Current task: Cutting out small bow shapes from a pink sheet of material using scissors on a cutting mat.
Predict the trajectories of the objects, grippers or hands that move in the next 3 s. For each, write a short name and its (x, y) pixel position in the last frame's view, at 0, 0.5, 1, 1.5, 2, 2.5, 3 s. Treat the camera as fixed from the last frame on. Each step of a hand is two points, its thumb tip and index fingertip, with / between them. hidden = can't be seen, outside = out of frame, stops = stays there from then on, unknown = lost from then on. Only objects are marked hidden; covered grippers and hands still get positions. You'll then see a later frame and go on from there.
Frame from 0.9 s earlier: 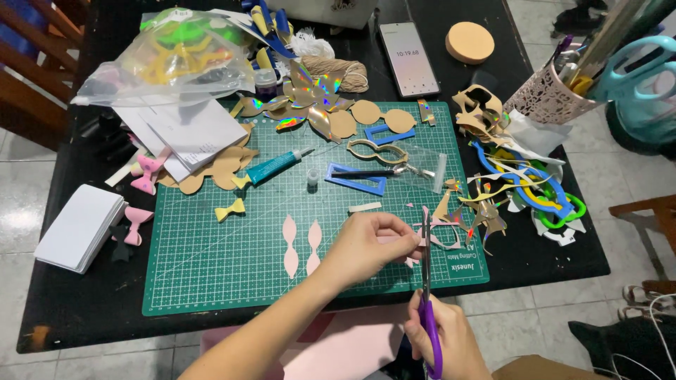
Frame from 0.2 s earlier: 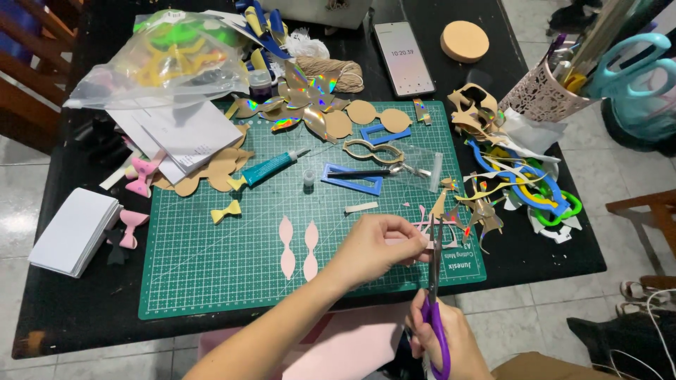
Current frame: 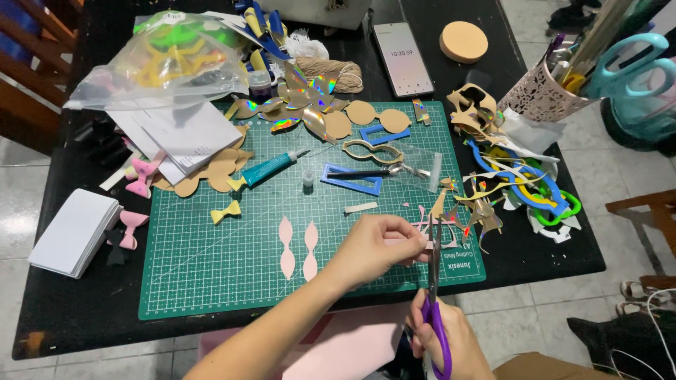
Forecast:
purple-handled scissors: (432, 300) (460, 288) (427, 270) (371, 234) (386, 239) stops
narrow pink strip: (423, 244) (320, 245) (266, 261) (285, 223) (277, 218) stops
pink bow cutout: (286, 247) (286, 247) (286, 247) (273, 226) stops
left hand: (426, 241)/(420, 247) (330, 244)/(330, 247) (285, 256)/(276, 253) (289, 243)/(279, 226) (213, 291)/(218, 282) (257, 319)/(262, 318) (236, 341)/(257, 324)
right hand: (419, 322)/(416, 325) (423, 306)/(429, 304) (396, 302)/(417, 284) (361, 249)/(371, 223) (415, 270)/(397, 236) (417, 113)/(425, 102) (403, 99)/(412, 73)

